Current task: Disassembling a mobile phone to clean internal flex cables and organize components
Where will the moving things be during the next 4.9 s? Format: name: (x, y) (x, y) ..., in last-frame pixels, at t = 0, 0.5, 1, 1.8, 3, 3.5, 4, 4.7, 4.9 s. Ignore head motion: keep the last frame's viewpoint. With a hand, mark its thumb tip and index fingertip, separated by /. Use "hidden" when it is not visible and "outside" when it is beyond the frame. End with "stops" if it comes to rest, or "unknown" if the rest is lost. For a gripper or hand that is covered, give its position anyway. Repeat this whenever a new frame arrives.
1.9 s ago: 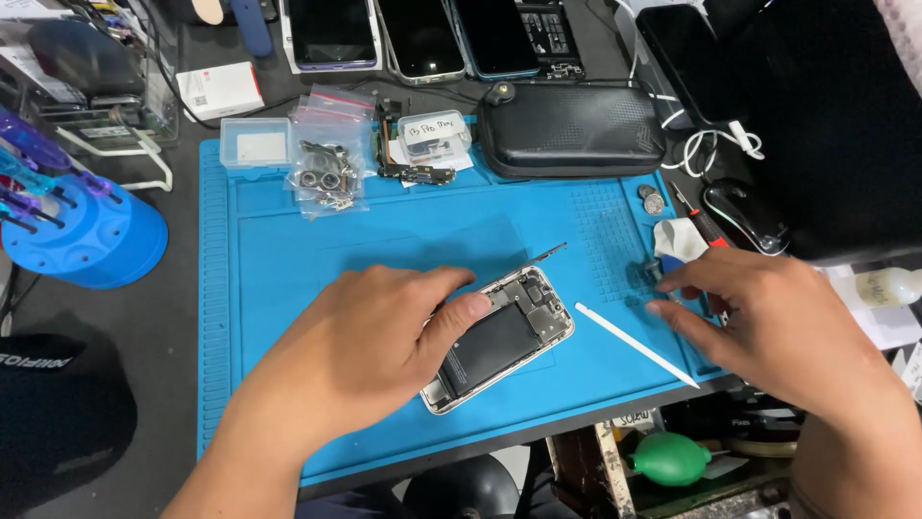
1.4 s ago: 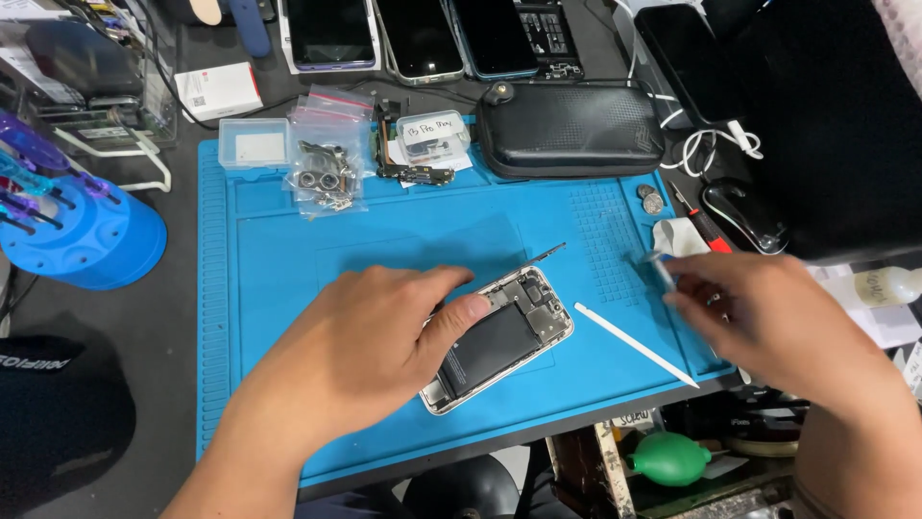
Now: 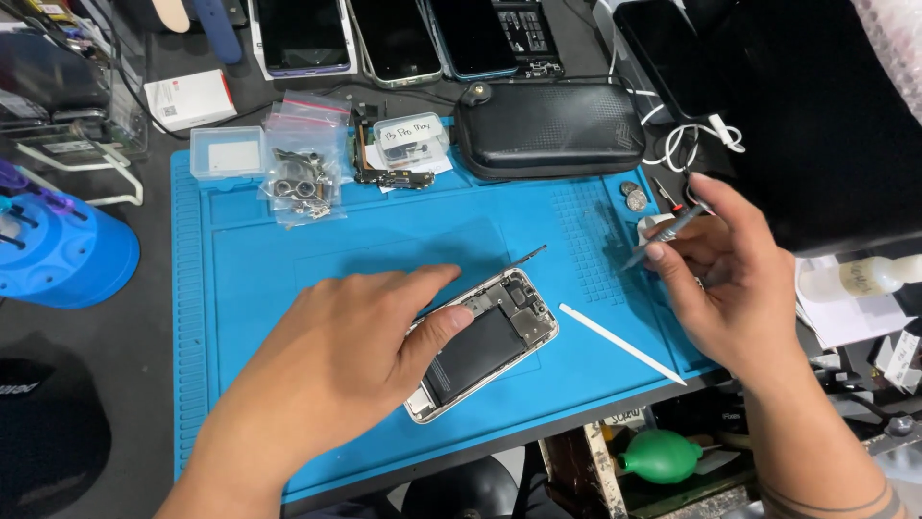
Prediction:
silver precision screwdriver: (663, 238) (644, 223) (641, 250) (560, 276) (566, 290) stops
left hand: (463, 315)/(454, 291) (426, 330)/(493, 301) (434, 327)/(492, 319) (474, 332)/(472, 341) stops
right hand: (656, 251)/(695, 182) (636, 236)/(684, 178) (627, 266)/(694, 202) (550, 293)/(606, 211) (555, 302)/(624, 236) stops

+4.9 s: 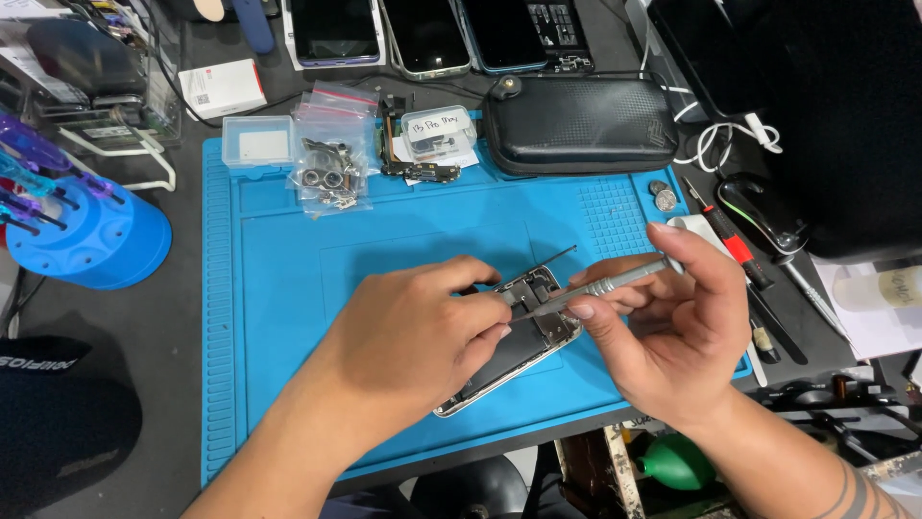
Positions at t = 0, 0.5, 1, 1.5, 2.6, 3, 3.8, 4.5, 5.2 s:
silver precision screwdriver: (595, 290) (595, 290) (591, 280) (563, 281) (541, 281) (537, 283) (540, 285) (542, 285) (797, 251)
left hand: (496, 325)/(493, 337) (496, 325)/(493, 337) (464, 319)/(496, 322) (454, 312)/(488, 323) (435, 320)/(472, 324) (442, 316)/(472, 320) (444, 312)/(472, 321) (441, 311)/(472, 320) (447, 314)/(515, 254)
right hand: (584, 302)/(660, 234) (582, 302)/(658, 236) (588, 292)/(641, 232) (560, 292)/(595, 236) (571, 265)/(566, 233) (567, 267)/(555, 237) (567, 275)/(564, 249) (575, 277)/(560, 247) (837, 217)/(839, 148)

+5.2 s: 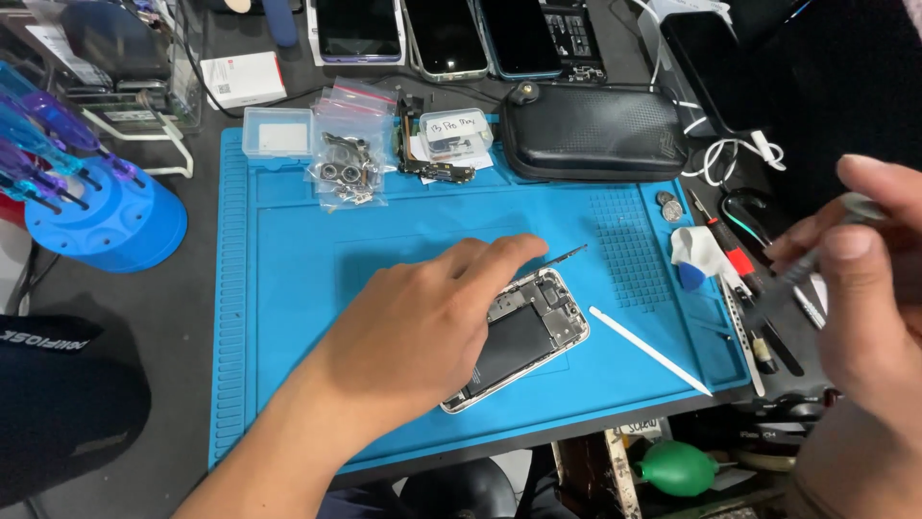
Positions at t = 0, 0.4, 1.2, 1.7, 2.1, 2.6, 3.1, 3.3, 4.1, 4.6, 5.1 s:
silver precision screwdriver: (808, 261) (690, 293) (676, 302) (689, 297) (706, 312) (712, 297) (678, 379) (708, 307) (661, 314) (672, 306) (672, 306)
left hand: (464, 309)/(534, 253) (487, 302)/(502, 259) (504, 297)/(495, 308) (509, 302)/(445, 345) (512, 303)/(479, 341) (512, 302)/(455, 348) (509, 303)/(454, 346) (508, 302)/(440, 341) (509, 306)/(445, 346) (507, 306)/(446, 350) (512, 312)/(506, 307)
right hand: (848, 229)/(852, 164) (663, 297)/(651, 261) (700, 337)/(694, 313) (656, 353)/(658, 341) (747, 336)/(736, 320) (757, 337)/(759, 327) (735, 375)/(728, 344) (749, 335)/(743, 325) (730, 371)/(706, 354) (777, 364)/(750, 366) (808, 351)/(796, 330)

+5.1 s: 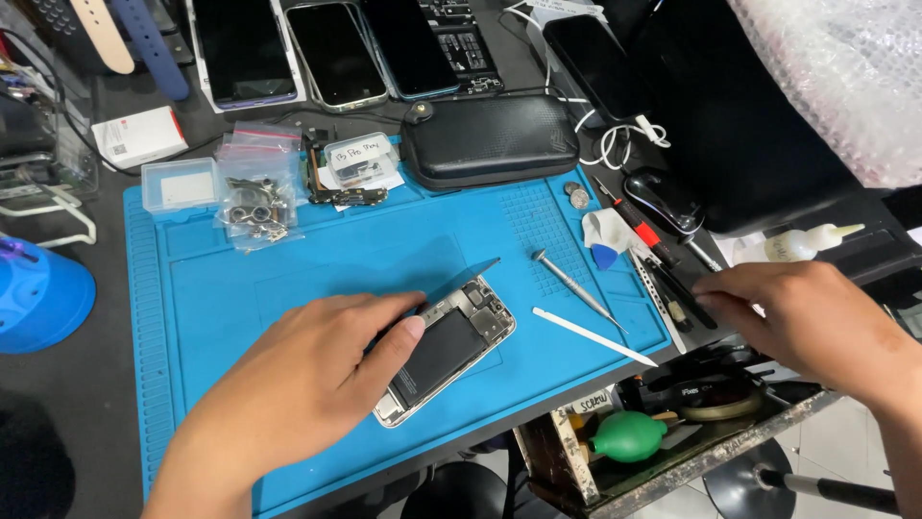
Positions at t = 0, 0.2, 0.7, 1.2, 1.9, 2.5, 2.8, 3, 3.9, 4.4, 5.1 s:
smartphone with opening screen: (441, 349) (442, 351) (443, 350) (442, 350) (444, 349) (446, 331) (454, 334) (456, 337) (411, 318) (440, 343) (444, 345)
silver precision screwdriver: (705, 258) (705, 258) (718, 272) (705, 276) (711, 283) stops
left hand: (420, 321)/(427, 317) (422, 328)/(429, 303) (426, 335)/(424, 297) (427, 336)/(420, 298) (430, 337)/(422, 297) (442, 382)/(425, 287) (441, 394)/(426, 289) (441, 396)/(421, 297) (425, 366)/(357, 264) (383, 382)/(404, 266) (385, 407)/(362, 356)
right hand: (714, 308)/(703, 291) (742, 277)/(736, 271) (752, 287)/(749, 298) (724, 304)/(717, 294) (657, 327)/(646, 309) (555, 374)/(574, 361) (579, 337)/(583, 334) (540, 409)/(548, 394) (418, 390)/(425, 259) (489, 390)/(431, 310) (507, 386)/(474, 292)

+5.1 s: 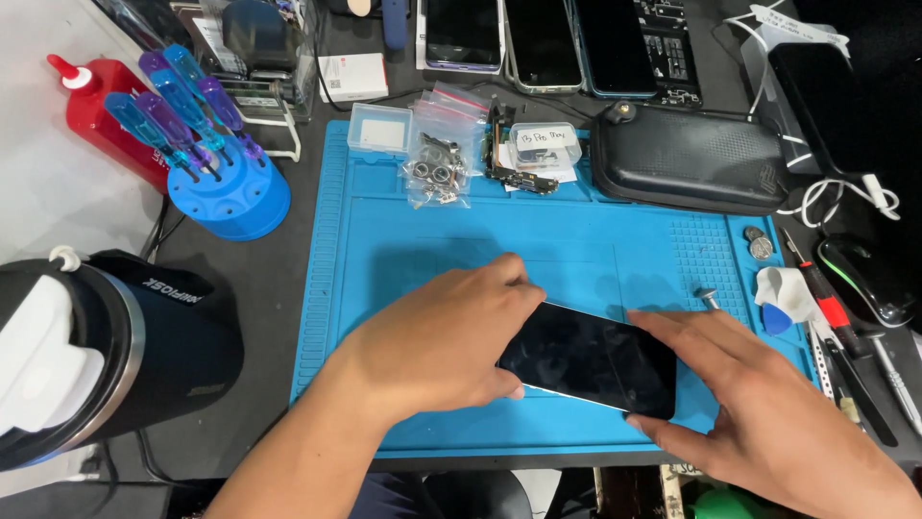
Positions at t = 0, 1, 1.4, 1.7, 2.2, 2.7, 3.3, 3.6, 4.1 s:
smartphone with opening screen: (585, 359) (587, 359) (623, 353) (618, 351) (617, 351) (607, 344) stops
left hand: (512, 399)/(503, 343) (513, 409)/(512, 325) (571, 361)/(600, 274) (560, 322)/(589, 282) (557, 335)/(598, 277) (550, 295)/(578, 292) (547, 319)/(577, 281) (536, 301)/(570, 265) (557, 299)/(579, 264)
right hand: (637, 423)/(627, 315) (623, 420)/(630, 319) (634, 412)/(674, 323) (629, 410)/(677, 323) (619, 402)/(679, 323) (628, 402)/(673, 321) (628, 401)/(674, 321) stops

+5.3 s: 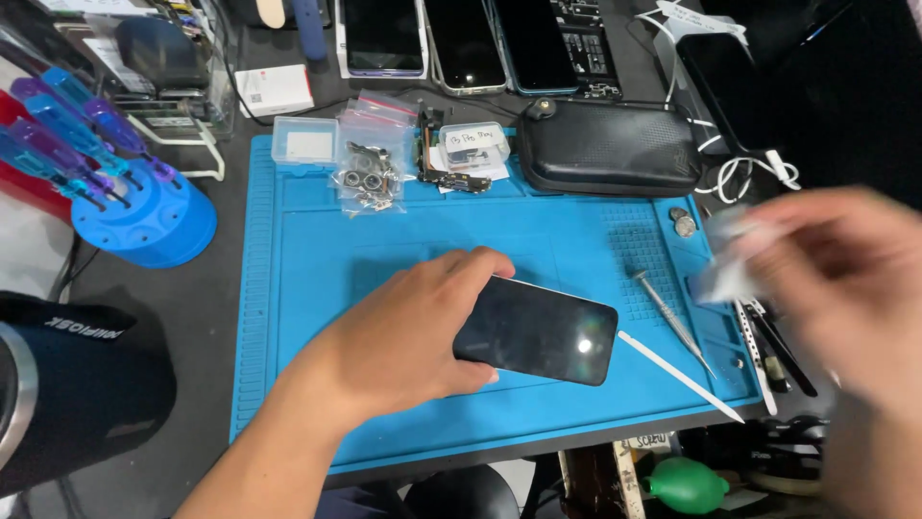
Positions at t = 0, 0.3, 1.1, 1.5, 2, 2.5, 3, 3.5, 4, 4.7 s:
white cleaning cloth: (733, 259) (484, 317) (498, 314) (504, 306) (496, 319) (511, 305) (494, 318) (566, 283) (775, 269) (776, 287)
left hand: (488, 379)/(504, 284) (482, 370)/(497, 292) (488, 372)/(497, 289) (486, 380)/(510, 277) (483, 369)/(487, 308) (495, 383)/(505, 279) (478, 359)/(501, 313) (497, 386)/(512, 285) (489, 384)/(507, 285) (493, 379)/(513, 280)
right hand: (745, 245)/(750, 216) (504, 367)/(469, 345) (508, 375)/(478, 358) (517, 355)/(476, 331) (508, 375)/(479, 352) (531, 336)/(486, 309) (510, 373)/(468, 358) (619, 284)/(591, 282) (803, 274)/(792, 253) (586, 391)/(600, 296)

